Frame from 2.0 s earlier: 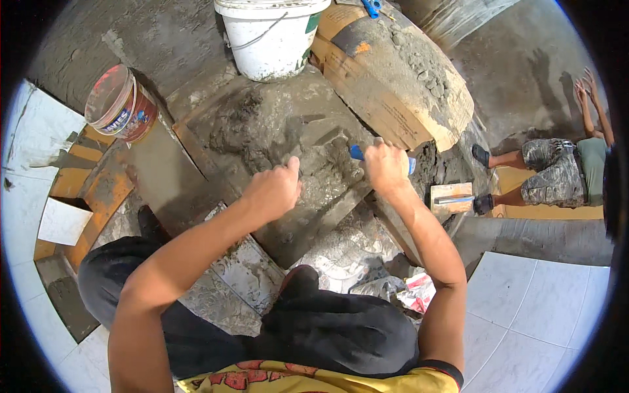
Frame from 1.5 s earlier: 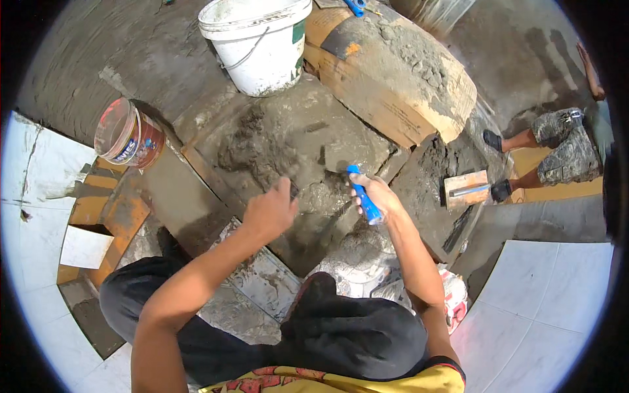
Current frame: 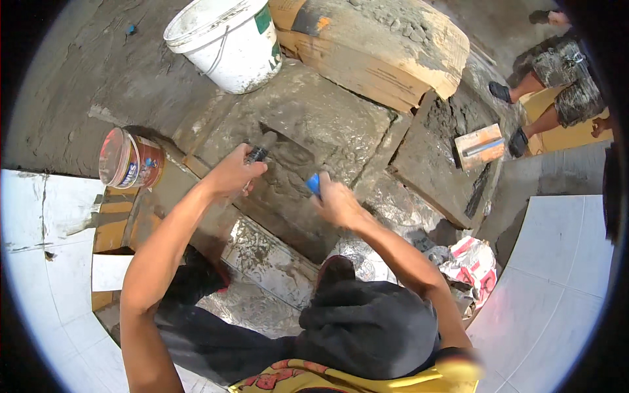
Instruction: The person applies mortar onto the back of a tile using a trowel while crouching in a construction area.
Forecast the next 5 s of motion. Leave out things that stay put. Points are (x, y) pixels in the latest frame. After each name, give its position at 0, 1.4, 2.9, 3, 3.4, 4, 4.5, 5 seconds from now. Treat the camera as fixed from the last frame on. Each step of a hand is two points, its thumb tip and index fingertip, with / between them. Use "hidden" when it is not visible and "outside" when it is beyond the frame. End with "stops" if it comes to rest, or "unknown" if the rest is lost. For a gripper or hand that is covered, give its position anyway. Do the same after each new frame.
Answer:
blue-handled trowel: (309, 177) (380, 176) (330, 176) (331, 181) (343, 160) (328, 179) (312, 169) (309, 179)
trowel with black-taped handle: (259, 151) (194, 184) (271, 164) (259, 159) (221, 171) (222, 183) (273, 209) (246, 173)
left hand: (265, 163)/(259, 159) (196, 197)/(193, 199) (272, 186)/(267, 167) (262, 176)/(255, 160) (223, 188)/(215, 171) (220, 200)/(210, 179) (271, 219)/(264, 197) (252, 188)/(241, 172)
right hand: (317, 196)/(326, 184) (387, 184)/(400, 169) (324, 177)/(323, 187) (320, 186)/(322, 190) (344, 146)/(350, 157) (321, 171)/(318, 179) (302, 172)/(302, 174) (305, 189)/(306, 192)

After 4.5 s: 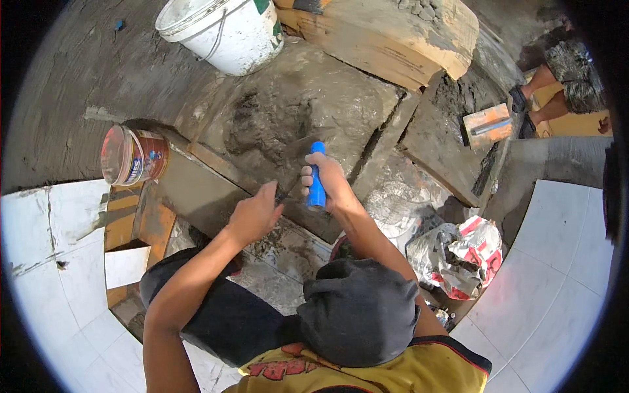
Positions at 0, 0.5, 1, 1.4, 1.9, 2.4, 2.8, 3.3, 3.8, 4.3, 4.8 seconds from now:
blue-handled trowel: (317, 152) (316, 163) (327, 149) (371, 170) (375, 192) (421, 138) (320, 142) (375, 183) (380, 188) (390, 154) (388, 158)
trowel with black-taped handle: (281, 194) (251, 159) (270, 169) (235, 159) (224, 162) (245, 159) (270, 180) (251, 164) (227, 174) (221, 180) (235, 178)
left hand: (279, 204)/(271, 182) (257, 174)/(245, 159) (276, 194)/(265, 174) (240, 171)/(228, 158) (230, 175)/(219, 165) (247, 176)/(235, 160) (275, 194)/(263, 171) (255, 175)/(242, 159) (230, 183)/(215, 165) (226, 194)/(209, 173) (237, 195)/(223, 174)
right hand: (308, 155)/(308, 158) (313, 173)/(313, 176) (348, 158)/(348, 155) (372, 177)/(380, 173) (370, 197)/(378, 193) (411, 135)/(417, 150) (322, 141)/(318, 153) (365, 189)/(370, 192) (384, 196)/(387, 181) (398, 159)/(400, 143) (386, 166)/(402, 155)

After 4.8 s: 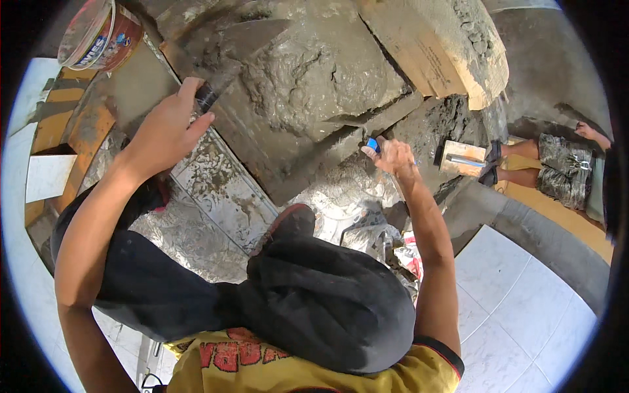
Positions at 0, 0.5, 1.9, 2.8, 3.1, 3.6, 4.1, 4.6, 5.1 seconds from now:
blue-handled trowel: (368, 141) (380, 98) (292, 121) (308, 61) (325, 71) (310, 116) (322, 117) (298, 100) (328, 107)
trowel with black-taped handle: (210, 91) (223, 106) (191, 63) (245, 78) (270, 89) (260, 58) (202, 62) (223, 76) (255, 100)
left hand: (205, 113)/(198, 83) (221, 127)/(214, 97) (195, 82)/(188, 71) (238, 97)/(230, 71) (259, 120)/(260, 92) (261, 74)/(251, 56) (199, 79)/(191, 54) (218, 91)/(212, 63) (250, 120)/(246, 90)
right hand: (363, 148)/(381, 144) (382, 104)/(402, 110) (299, 109)/(286, 117) (294, 63)/(294, 73) (315, 72)/(317, 79) (293, 117)/(293, 124) (320, 104)/(314, 111) (286, 94)/(282, 103) (322, 110)/(320, 116)

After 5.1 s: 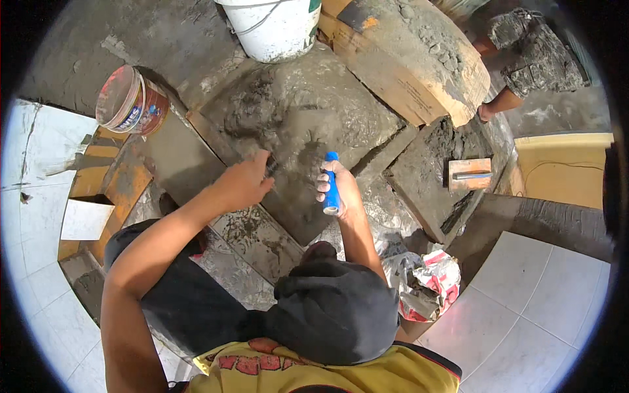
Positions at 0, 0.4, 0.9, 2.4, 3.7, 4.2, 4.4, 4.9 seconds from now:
blue-handled trowel: (329, 157) (317, 170) (299, 198) (345, 158) (348, 151) (319, 222) (314, 207) (342, 204)
trowel with black-taped handle: (270, 160) (275, 157) (239, 136) (288, 145) (263, 145) (241, 126) (225, 117) (220, 129)
left hand: (269, 177)/(262, 153) (270, 172)/(265, 154) (240, 147)/(229, 126) (286, 161)/(282, 139) (249, 158)/(262, 137) (239, 138)/(232, 110) (226, 136)/(217, 111) (218, 146)/(211, 118)
right hand: (324, 161)/(324, 166) (313, 174)/(312, 179) (289, 191)/(289, 195) (343, 166)/(343, 171) (357, 167)/(367, 167) (317, 226)/(325, 229) (311, 211)/(327, 210) (341, 215)/(353, 206)

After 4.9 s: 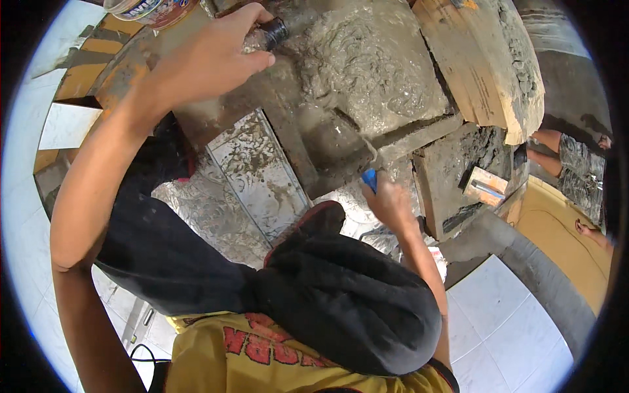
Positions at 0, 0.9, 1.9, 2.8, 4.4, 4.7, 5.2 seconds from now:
blue-handled trowel: (370, 169) (388, 134) (418, 138) (381, 153) (368, 93) (408, 127) (402, 124)
trowel with black-taped handle: (277, 30) (271, 24) (253, 28) (259, 52) (272, 1) (234, 5) (225, 8)
left hand: (266, 52)/(268, 14) (262, 44)/(260, 1) (254, 52)/(247, 22) (257, 75)/(251, 45) (281, 21)/(262, 3) (239, 26)/(228, 8) (226, 29)/(218, 6)
right hand: (366, 181)/(379, 175) (389, 140)/(406, 130) (416, 144)/(431, 145) (386, 166)/(404, 150) (375, 108)/(390, 100) (407, 142)/(418, 142) (400, 136)/(413, 139)

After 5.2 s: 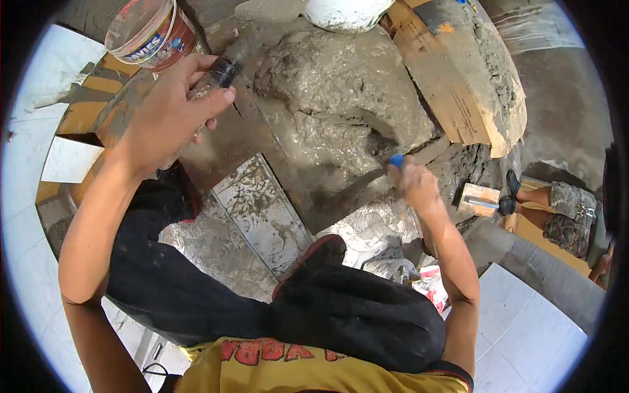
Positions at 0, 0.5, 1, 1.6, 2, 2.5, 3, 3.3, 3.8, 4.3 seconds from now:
blue-handled trowel: (392, 155) (396, 159) (384, 160) (378, 167) (362, 55) (385, 101) (376, 115) (362, 62) (374, 101) (346, 82)
trowel with black-taped handle: (228, 67) (241, 67) (234, 65) (218, 63) (217, 62) (200, 66) (205, 70) (214, 70) (212, 66) (208, 65)
left hand: (232, 89)/(220, 62) (251, 88)/(233, 63) (240, 86)/(227, 65) (226, 82)/(214, 60) (223, 80)/(210, 59) (200, 88)/(191, 67) (203, 88)/(192, 68) (208, 90)/(198, 64) stops
right hand: (392, 166)/(404, 167) (395, 171)/(405, 173) (382, 169)/(395, 167) (379, 176)/(392, 175) (374, 62)/(376, 54) (405, 108)/(403, 104) (395, 120)/(395, 113) (372, 69)/(374, 65) (386, 118)/(388, 107) (353, 95)/(357, 90)

